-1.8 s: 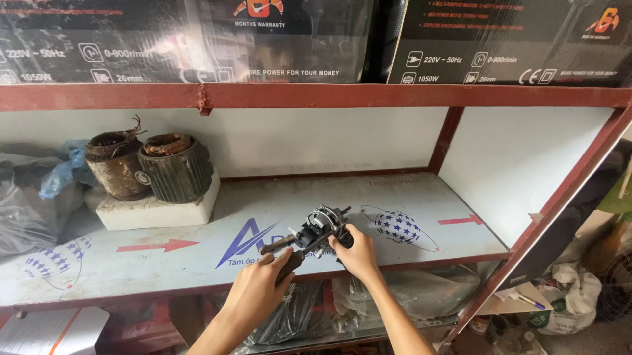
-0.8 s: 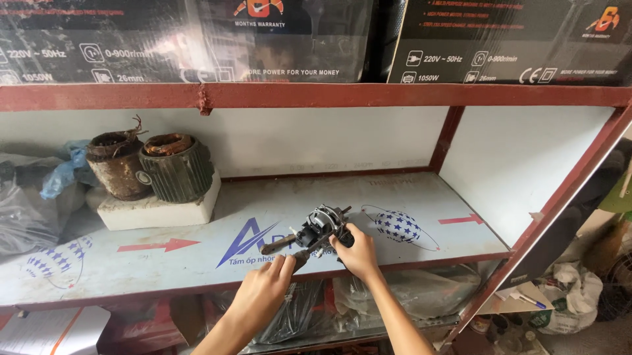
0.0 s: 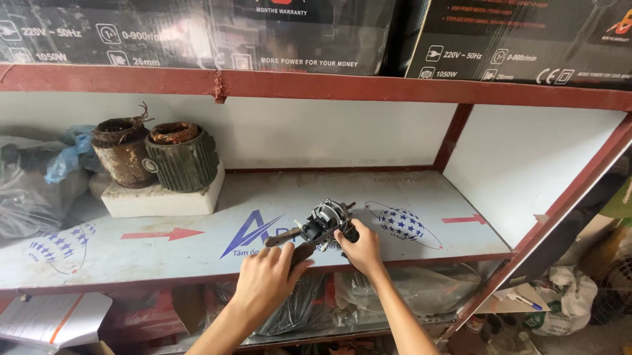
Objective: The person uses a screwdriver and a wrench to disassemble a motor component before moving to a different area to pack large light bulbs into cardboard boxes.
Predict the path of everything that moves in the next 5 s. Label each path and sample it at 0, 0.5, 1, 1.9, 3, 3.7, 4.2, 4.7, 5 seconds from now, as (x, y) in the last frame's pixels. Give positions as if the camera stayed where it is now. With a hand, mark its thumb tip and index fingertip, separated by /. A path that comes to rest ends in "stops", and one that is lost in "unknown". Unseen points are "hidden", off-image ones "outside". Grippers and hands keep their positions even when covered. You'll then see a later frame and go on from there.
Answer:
screwdriver with dark wooden handle: (307, 248) (306, 249) (305, 247) (309, 252) (303, 248) (303, 254) (304, 254) (303, 252) (304, 264)
left hand: (308, 262)/(290, 248) (296, 251)/(281, 257) (293, 247)/(279, 256) (292, 276)/(295, 253) (306, 258)/(286, 252) (296, 277)/(280, 255) (293, 271)/(280, 257) (303, 265)/(280, 256) (304, 282)/(280, 258)

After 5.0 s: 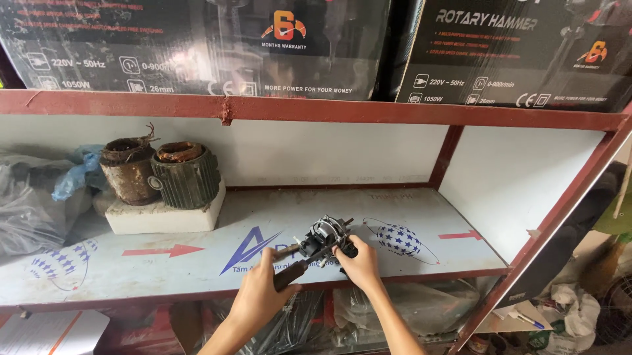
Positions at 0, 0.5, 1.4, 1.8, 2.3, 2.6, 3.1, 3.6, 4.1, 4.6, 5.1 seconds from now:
small electric motor assembly with black plastic parts: (325, 237) (329, 233) (305, 219) (305, 219) (305, 219) (305, 219) (286, 249) stops
screwdriver with dark wooden handle: (301, 266) (299, 248) (381, 226) (386, 233) (393, 239) (387, 270) stops
left hand: (300, 282)/(278, 259) (298, 258)/(280, 257) (377, 232)/(362, 231) (383, 237)/(370, 232) (385, 238)/(375, 232) (350, 246)/(346, 245) (276, 253)/(283, 242) (272, 255)/(280, 245) stops
right hand: (334, 246)/(341, 244) (336, 243)/(345, 238) (403, 231)/(405, 226) (401, 237)/(406, 228) (407, 245)/(403, 229) (380, 249)/(374, 232) (294, 257)/(294, 245) (292, 253)/(293, 245) (293, 250)/(294, 243) (290, 249)/(291, 244) (289, 250)/(287, 244)

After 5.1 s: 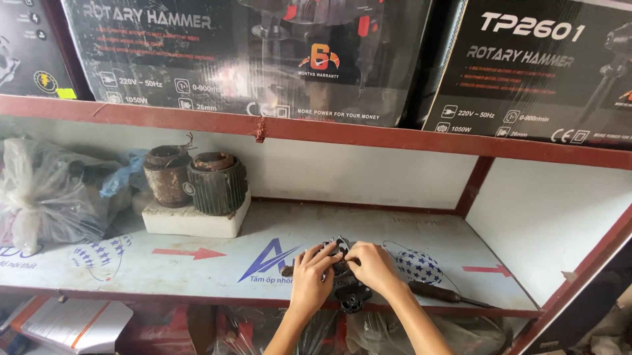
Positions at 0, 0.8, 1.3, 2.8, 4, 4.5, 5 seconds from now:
small electric motor assembly with black plastic parts: (341, 263) (339, 260) (339, 260) (349, 265) (351, 267) (350, 264) (359, 263)
screwdriver with dark wooden handle: (450, 296) (450, 296) (450, 296) (450, 296) (450, 296) (450, 296) (476, 300)
left hand: (329, 268)/(339, 256) (328, 265)/(338, 252) (328, 267)/(337, 252) (338, 273)/(343, 253) (343, 273)/(338, 261) (330, 260)/(328, 255) (351, 264)/(350, 259)
right hand: (348, 263)/(346, 256) (347, 256)/(345, 250) (347, 260)/(346, 250) (357, 264)/(356, 256) (368, 267)/(364, 255) (370, 274)/(369, 256) (438, 284)/(441, 277)

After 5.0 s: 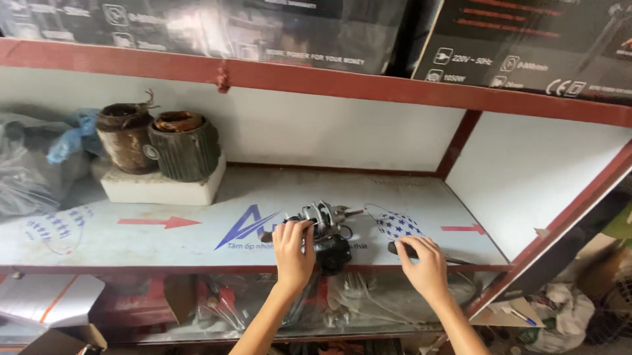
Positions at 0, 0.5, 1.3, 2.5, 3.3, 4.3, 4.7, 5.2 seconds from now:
small electric motor assembly with black plastic parts: (320, 227) (314, 209) (314, 209) (314, 209) (314, 209) (267, 227) (230, 218) (231, 206)
screwdriver with dark wooden handle: (433, 256) (413, 243) (411, 221) (406, 215) (392, 222) (257, 191) (182, 220) (192, 215)
left hand: (312, 228)/(311, 224) (385, 236)/(384, 234) (406, 244)/(405, 241) (370, 230)/(368, 222) (384, 226)/(382, 221) (259, 208)/(246, 203) (181, 236)/(171, 224) (186, 223)/(176, 234)
right hand: (398, 244)/(401, 237) (399, 251)/(401, 237) (427, 236)/(412, 228) (382, 232)/(380, 219) (399, 232)/(406, 229) (285, 217)/(289, 207) (234, 230)/(259, 199) (248, 215)/(265, 194)

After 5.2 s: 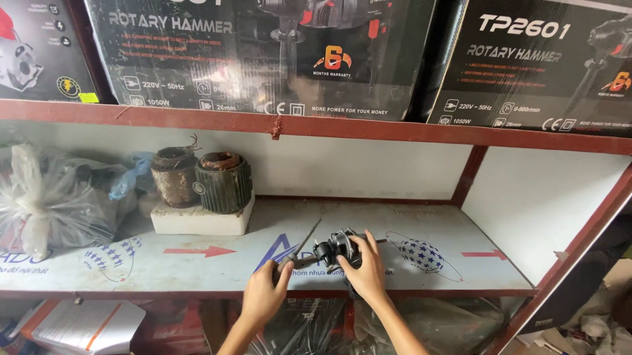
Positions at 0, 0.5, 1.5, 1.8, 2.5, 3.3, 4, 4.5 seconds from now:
small electric motor assembly with black plastic parts: (341, 249) (346, 244) (344, 227) (330, 231) (349, 239) (350, 244) (351, 246) (355, 252)
screwdriver with dark wooden handle: (294, 256) (304, 229) (354, 232) (350, 263) (353, 273) (313, 251) (314, 257) (318, 262)
left hand: (291, 265)/(278, 276) (327, 237)/(309, 252) (347, 251)/(339, 226) (333, 257)/(333, 251) (334, 270)/(335, 258) (313, 259)/(301, 262) (315, 265)/(301, 271) (320, 270)/(304, 276)
right hand: (341, 257)/(357, 236) (344, 254)/(355, 255) (377, 242)/(358, 244) (398, 236)/(373, 234) (350, 245)/(353, 228) (347, 244)/(357, 228) (348, 247)/(360, 229) (351, 252)/(362, 234)

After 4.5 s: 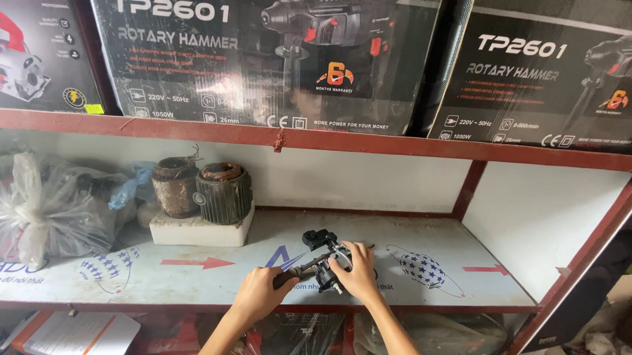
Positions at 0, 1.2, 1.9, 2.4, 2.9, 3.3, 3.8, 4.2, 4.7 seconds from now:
left hand: (296, 280)/(279, 287) (286, 291)/(273, 289) (289, 288)/(272, 272) (289, 285)/(274, 276) (289, 284)/(277, 269) (292, 299)/(277, 275) (291, 298)/(276, 267) (294, 286)/(275, 280) (292, 294)/(273, 286)

